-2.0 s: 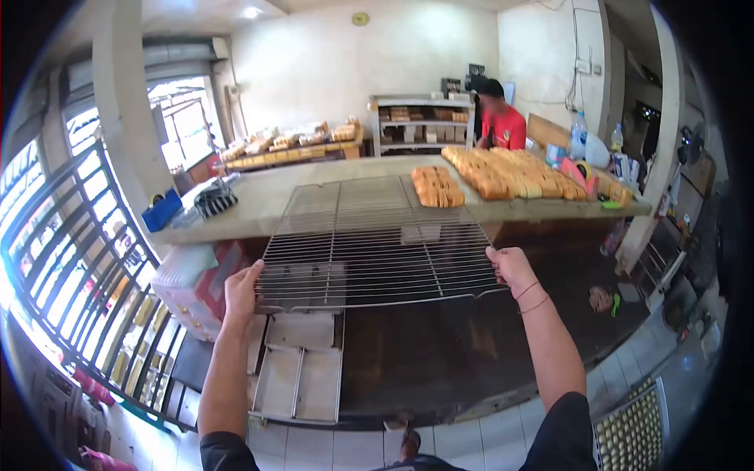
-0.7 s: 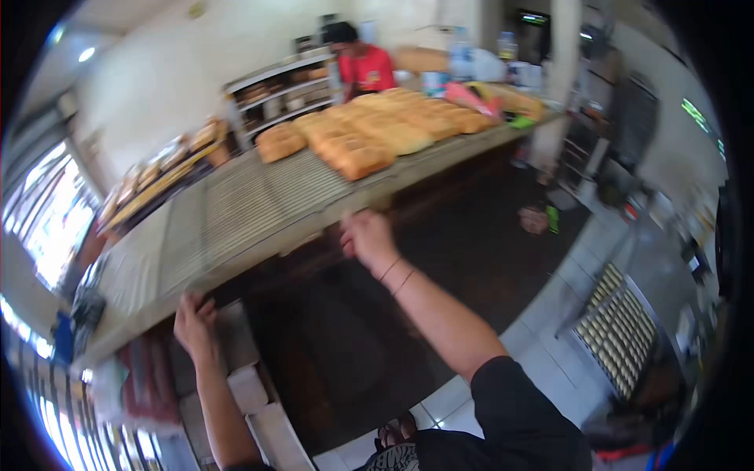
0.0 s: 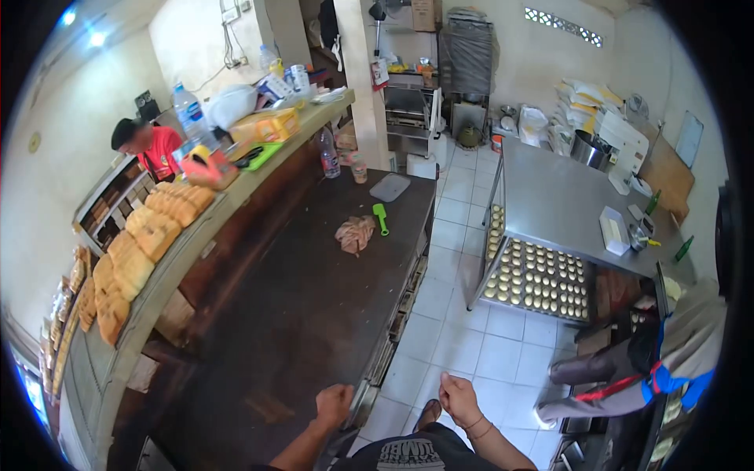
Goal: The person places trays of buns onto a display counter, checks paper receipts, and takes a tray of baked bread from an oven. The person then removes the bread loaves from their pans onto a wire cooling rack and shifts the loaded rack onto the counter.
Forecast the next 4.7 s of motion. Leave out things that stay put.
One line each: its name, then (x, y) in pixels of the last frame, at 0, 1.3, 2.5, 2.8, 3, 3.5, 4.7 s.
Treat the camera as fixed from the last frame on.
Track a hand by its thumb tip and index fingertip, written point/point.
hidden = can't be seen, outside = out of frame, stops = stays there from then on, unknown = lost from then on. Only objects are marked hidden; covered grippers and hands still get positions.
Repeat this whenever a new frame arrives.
left hand: (356, 392)/(351, 383) (385, 178)/(377, 175) (390, 121)/(385, 122) (366, 95)/(362, 92) (349, 84)/(346, 80) (336, 85)/(336, 83) (333, 84)/(333, 84)
right hand: (441, 382)/(436, 391) (447, 194)/(452, 198) (356, 104)/(354, 105) (334, 82)/(333, 83) (330, 87)/(328, 87) (331, 78)/(331, 78) (333, 83)/(332, 82)

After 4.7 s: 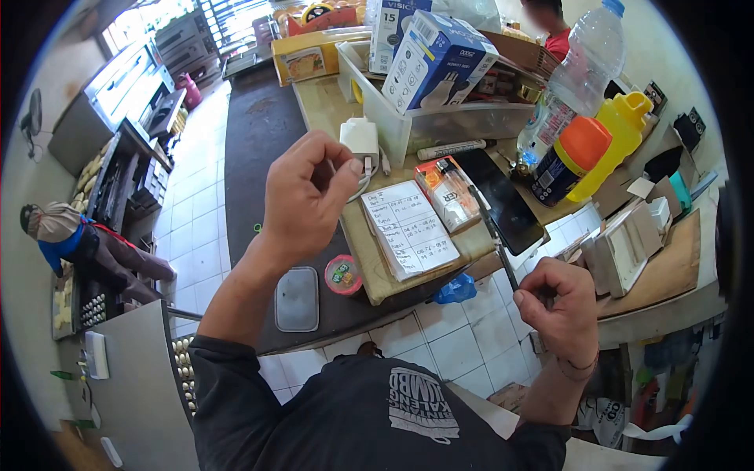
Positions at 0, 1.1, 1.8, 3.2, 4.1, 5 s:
pen: (494, 235) (466, 201) hidden hidden hidden hidden
handwritten receipt pad: (409, 230) (395, 229) (367, 247) hidden hidden hidden
left hand: (353, 171)/(350, 172) (352, 237)/(356, 228) (275, 377)/(274, 372) (121, 304)/(117, 298) (156, 176)/(155, 175) (181, 148)/(179, 154)
right hand: (519, 300)/(526, 300) (482, 260)/(491, 264) (412, 296)/(427, 302) (217, 289)/(227, 286) (217, 156)/(222, 158) (211, 88)/(213, 90)

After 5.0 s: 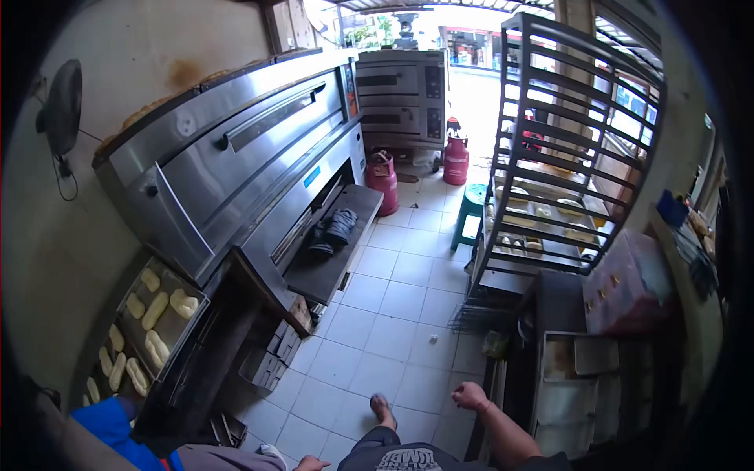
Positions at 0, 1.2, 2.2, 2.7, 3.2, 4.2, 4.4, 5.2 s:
steel oven door: (259, 147) (259, 147) (280, 138) (291, 143) (301, 151) (279, 141) stops
large baking tray of bread pans: hidden hidden (351, 44) (351, 44) (351, 44) (316, 45) (313, 45) (344, 41)
left hand: (327, 466)/(320, 468) (299, 107)/(296, 99) (314, 92)/(311, 91) (336, 96)/(338, 98) (343, 100)/(347, 101) (327, 87)/(322, 84) (337, 85)/(333, 82) (356, 92)/(352, 94)
right hand: (453, 397)/(455, 399) (437, 226)/(442, 230) (426, 170)/(430, 170) (422, 159)/(424, 159) (400, 153)/(399, 154) (326, 45)/(324, 42) (322, 43)/(321, 42) (366, 42)/(356, 47)

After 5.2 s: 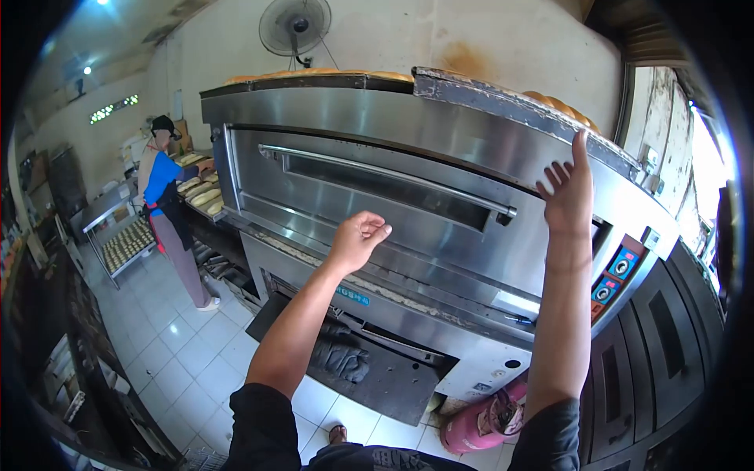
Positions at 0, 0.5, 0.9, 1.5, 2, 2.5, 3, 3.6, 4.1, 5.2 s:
large baking tray of bread pans: (530, 112) (543, 119) (545, 155) (431, 188) (99, 246) (73, 280) (84, 289) (79, 316) stops
left hand: (388, 231)/(382, 228) (426, 212)/(423, 210) (444, 131)/(470, 151) (365, 144)/(382, 160) (68, 272)/(81, 249) (44, 327)/(52, 303) (59, 337)/(60, 318) (71, 356)/(75, 355) (133, 338)/(134, 340) (209, 412)/(214, 407)
right hand: (583, 146)/(544, 144) (581, 111)/(583, 139) (676, 214)/(652, 213) (596, 264)/(573, 253) (283, 193)/(287, 190) (119, 207)/(120, 214) (110, 231)/(105, 231) (116, 268)/(112, 266) (126, 291)/(123, 291) (167, 318)/(166, 322)

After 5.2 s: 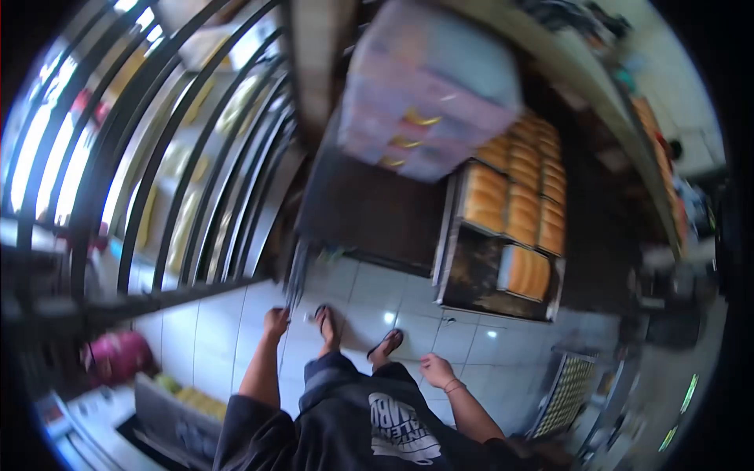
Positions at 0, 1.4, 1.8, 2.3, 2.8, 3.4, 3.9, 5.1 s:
wire cooling rack: (657, 140) (657, 140) (657, 140) (657, 140) (657, 140) (656, 158) (636, 147) (635, 276)
left hand: (287, 308)/(289, 318) (291, 285)/(289, 290) (287, 277)/(284, 280) (378, 239)/(372, 237) (560, 203)/(557, 200) (624, 134)/(614, 136) (609, 104)/(597, 100) (607, 308)/(603, 320)
right hand: (424, 368)/(424, 361) (417, 397)/(420, 394) (452, 377)/(454, 376) (571, 323)/(568, 326) (645, 186)/(639, 185) (641, 171)/(635, 172) (651, 193)/(647, 195) (632, 345)/(630, 345)

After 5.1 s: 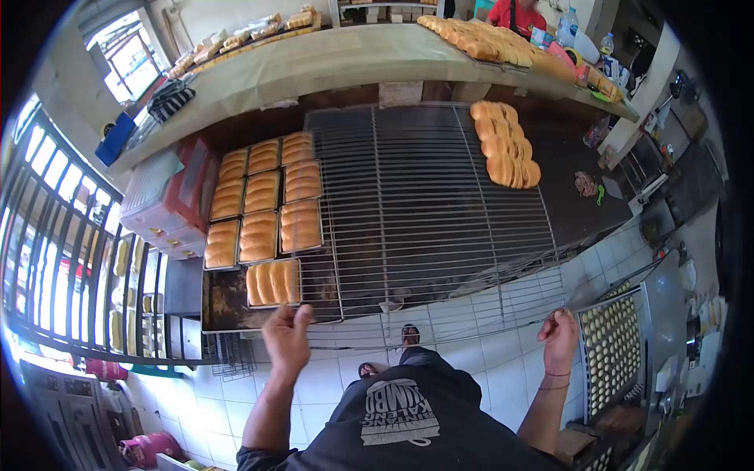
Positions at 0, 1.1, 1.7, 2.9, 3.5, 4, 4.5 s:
golden bread loaf: (233, 164) (233, 164) (233, 164) (229, 157) (231, 146) (400, 182) (415, 201)
golden bread loaf: (298, 147) (298, 147) (298, 147) (279, 139) (314, 129) (470, 206) (477, 206)
left hand: (305, 305)/(302, 325) (375, 257)/(364, 268) (227, 173)/(223, 183) (229, 136)/(228, 138) (228, 140)/(228, 135) (391, 181)/(384, 173) (424, 212)/(403, 188)
right hand: (561, 313)/(555, 315) (504, 254)/(503, 260) (342, 154)/(346, 160) (274, 126)/(276, 132) (311, 125)/(326, 121) (475, 199)/(475, 196) (466, 209)/(483, 187)

